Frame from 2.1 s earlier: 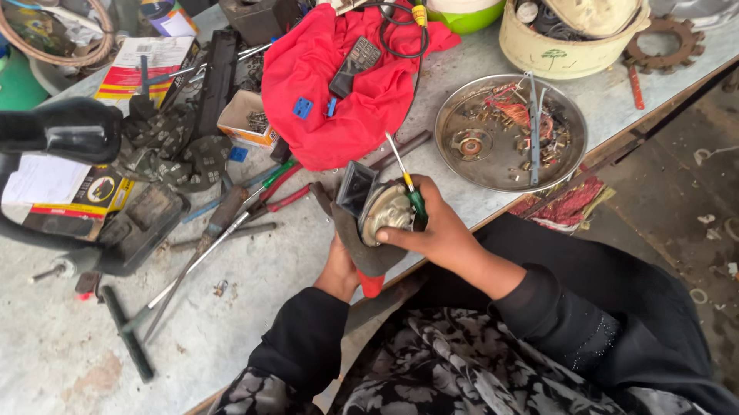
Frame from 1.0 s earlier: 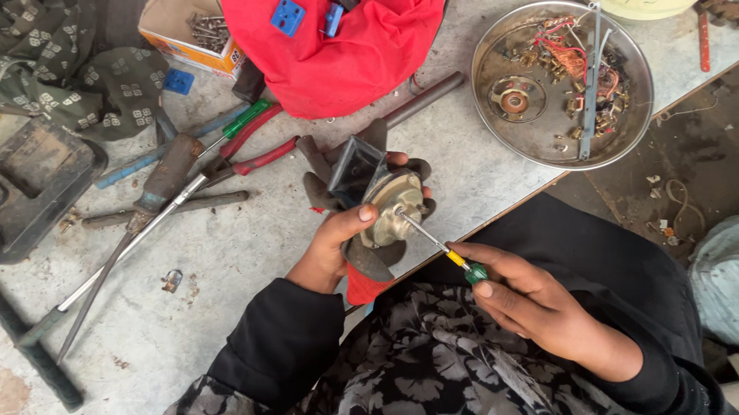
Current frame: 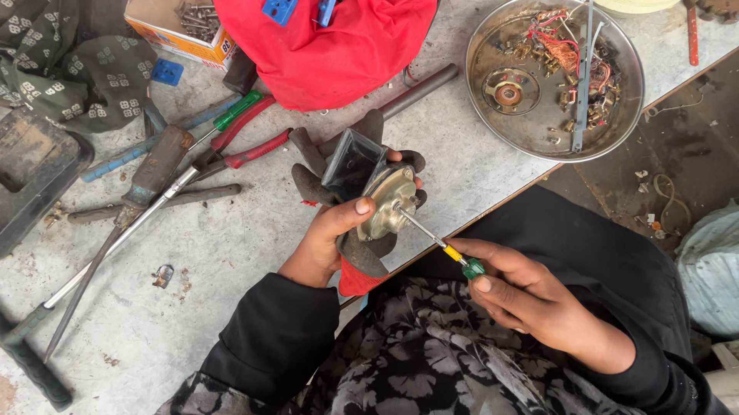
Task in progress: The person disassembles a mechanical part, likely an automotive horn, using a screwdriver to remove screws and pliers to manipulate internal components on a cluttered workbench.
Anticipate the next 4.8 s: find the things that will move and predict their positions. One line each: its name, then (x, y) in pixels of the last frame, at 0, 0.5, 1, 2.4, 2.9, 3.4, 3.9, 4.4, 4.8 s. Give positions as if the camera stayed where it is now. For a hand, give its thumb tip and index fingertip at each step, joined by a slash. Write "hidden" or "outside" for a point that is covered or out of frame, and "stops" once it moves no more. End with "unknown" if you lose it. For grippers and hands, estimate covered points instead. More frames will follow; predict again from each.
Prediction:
black and brass automotive horn: (372, 188) (373, 187) (364, 174) (368, 182) (376, 188) (374, 186) (374, 186) (360, 185) (367, 189)
green screwdriver with yellow collar: (453, 252) (458, 251) (452, 231) (451, 237) (456, 243) (457, 238) (458, 240) (447, 225) (463, 242)
left hand: (370, 204)/(398, 159) (388, 217)/(393, 195) (385, 200)/(388, 182) (366, 194)/(383, 151) (390, 213)/(399, 209) (387, 209)/(397, 197) (387, 211)/(397, 200) (372, 203)/(391, 188) (379, 212)/(386, 176)
right hand: (482, 279)/(448, 245) (480, 269)/(442, 252) (457, 269)/(475, 188) (481, 254)/(458, 248) (466, 264)/(453, 263) (474, 247)/(462, 251) (462, 256)/(457, 254) (446, 241)/(468, 230) (478, 253)/(449, 250)

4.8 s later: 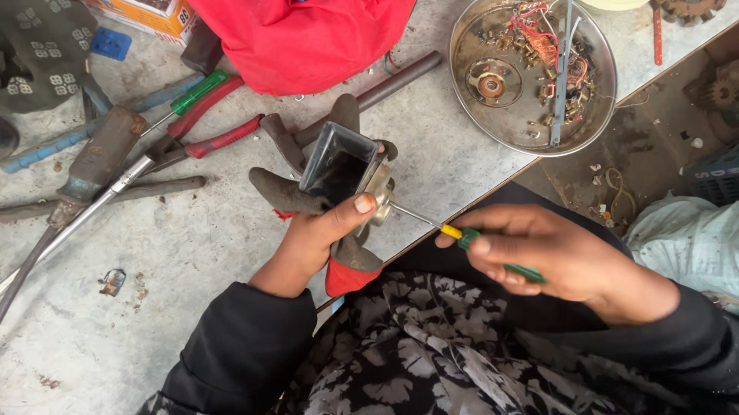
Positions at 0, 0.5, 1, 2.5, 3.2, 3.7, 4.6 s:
black and brass automotive horn: (351, 175) (349, 171) (357, 179) (355, 181) (362, 187) (345, 179) (362, 190)
green screwdriver with yellow collar: (451, 232) (444, 227) (486, 221) (455, 234) (449, 229) (434, 219) (429, 228)
left hand: (366, 200)/(370, 161) (367, 195)/(378, 189) (352, 200)/(381, 150) (310, 159)/(378, 146) (370, 211)/(384, 156) (349, 186)/(364, 148) (377, 206)/(379, 153)
right hand: (470, 244)/(435, 239) (444, 254)/(431, 213) (503, 254)/(476, 223) (482, 256)/(455, 239) (465, 246)/(442, 235) (444, 244)/(438, 208) (453, 262)/(438, 223)

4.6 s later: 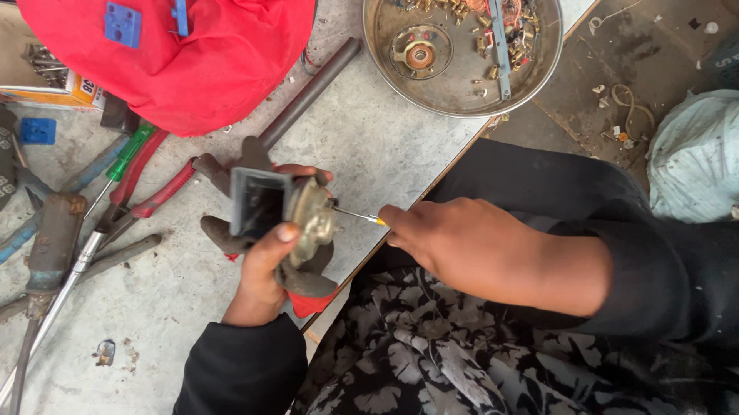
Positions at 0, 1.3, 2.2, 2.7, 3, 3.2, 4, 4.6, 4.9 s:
black and brass automotive horn: (286, 212) (305, 214) (311, 210) (277, 216) (271, 217) (272, 215) (274, 216) (272, 206) (271, 205)
green screwdriver with yellow collar: (380, 221) (385, 227) (397, 228) (392, 236) (397, 257) (398, 249) (397, 248) (383, 237) (366, 234)
red and grey work glove: (305, 277) (309, 277) (312, 273) (283, 283) (276, 285) (279, 286) (285, 290) (295, 277) (293, 275)
left hand: (295, 228)/(302, 165) (281, 214)/(327, 175) (300, 207)/(333, 176) (221, 213)/(295, 167) (216, 214)/(286, 171) (222, 213)/(293, 170) (261, 228)/(301, 167) (267, 212)/(293, 166) (260, 212)/(291, 168)
right hand: (413, 250)/(389, 214) (418, 257)/(385, 215) (407, 248)/(394, 220) (417, 259)/(388, 247) (419, 281)/(396, 249) (416, 271)/(392, 242) (416, 259)/(396, 244) (390, 256)/(369, 228) (399, 260)/(372, 224)

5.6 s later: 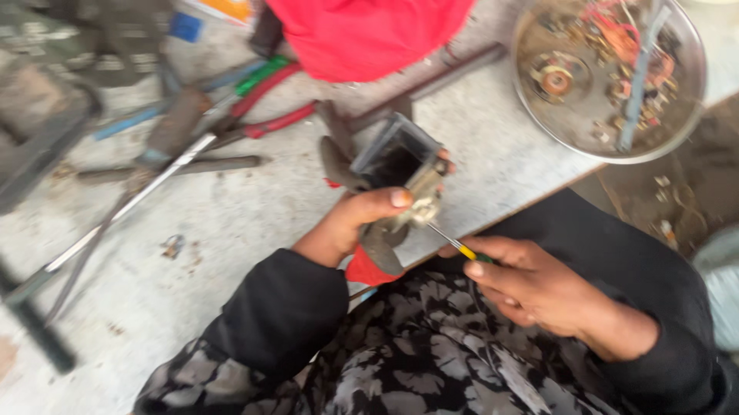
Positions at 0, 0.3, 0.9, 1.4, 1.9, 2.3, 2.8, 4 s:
black and brass automotive horn: (405, 169) (373, 174) (344, 171) (357, 175) (374, 154) (450, 161) (471, 162) (401, 186)
green screwdriver with yellow collar: (466, 251) (456, 245) (483, 210) (472, 232) (492, 216) (503, 171) (527, 164) (468, 214)
red and grey work glove: (376, 243) (357, 248) (338, 245) (343, 250) (367, 236) (375, 187) (370, 177) (362, 175)
left hand: (404, 196)/(438, 153) (358, 182)/(407, 133) (301, 153)/(366, 131) (310, 156)/(386, 128) (310, 154)/(395, 125) (421, 191)/(421, 131) (405, 178)/(407, 127) (394, 186)/(413, 135)
right hand: (468, 268)/(442, 256) (465, 253)/(431, 253) (489, 240)/(481, 195) (473, 264)/(476, 225) (483, 241)/(492, 214) (469, 209)/(488, 178) (500, 198)/(510, 166) (471, 243)/(467, 200)

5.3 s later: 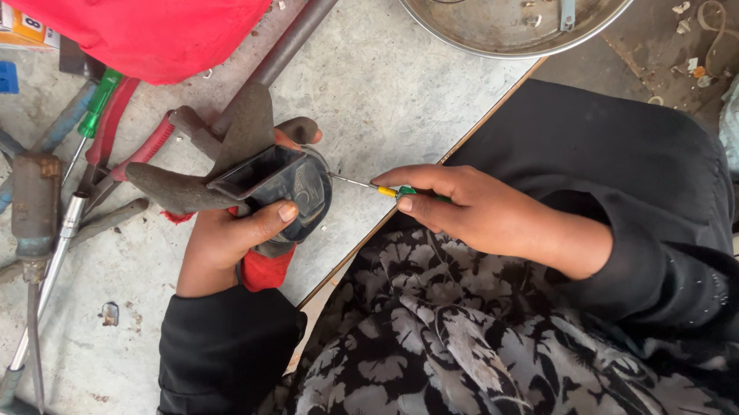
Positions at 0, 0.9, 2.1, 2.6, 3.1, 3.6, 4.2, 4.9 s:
green screwdriver with yellow collar: (387, 191) (385, 178) (370, 176) (355, 167) (332, 168) (344, 169) (367, 174) (369, 176)
red and grey work glove: (222, 173) (227, 157) (219, 161) (220, 156) (210, 152) (219, 152) (221, 164) (218, 164)
left hand: (293, 212)/(294, 155) (284, 195)/(281, 131) (280, 195)/(275, 133) (278, 186)/(275, 130) (275, 183)/(269, 124) (281, 183)/(272, 126) (287, 194)/(279, 136) (278, 194)/(270, 136)
right hand: (403, 205)/(374, 185) (427, 190)/(359, 164) (376, 198)/(373, 180) (378, 180)/(374, 159) (402, 195)/(408, 179) (386, 195)/(396, 188) (369, 189)/(405, 188) (395, 188)/(390, 181)

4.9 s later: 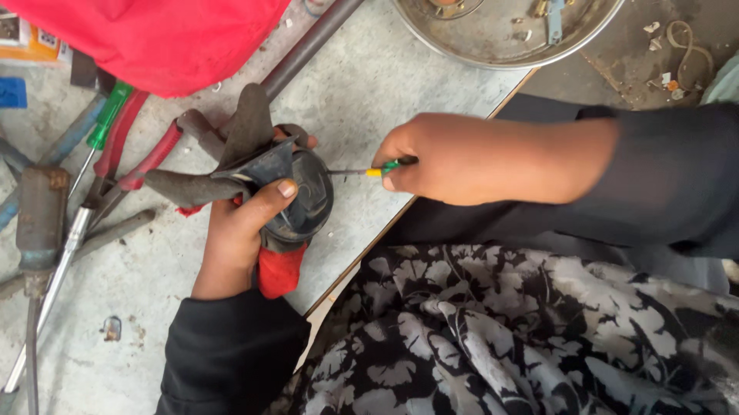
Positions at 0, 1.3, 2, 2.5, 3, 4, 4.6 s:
green screwdriver with yellow collar: (373, 172) (345, 174) (355, 170) (370, 172) (363, 167) (364, 176) (363, 180)
left hand: (288, 188)/(279, 135) (277, 188)/(273, 141) (280, 188)/(274, 135) (282, 193)/(272, 136) (280, 188)/(274, 140) (283, 203)/(276, 142) (286, 193)/(279, 142)
right hand: (398, 182)/(393, 177) (393, 189)/(361, 160) (414, 178)/(376, 143) (382, 190)/(390, 184) (390, 188)/(377, 166) (387, 174)/(398, 178) (385, 198)/(372, 169)

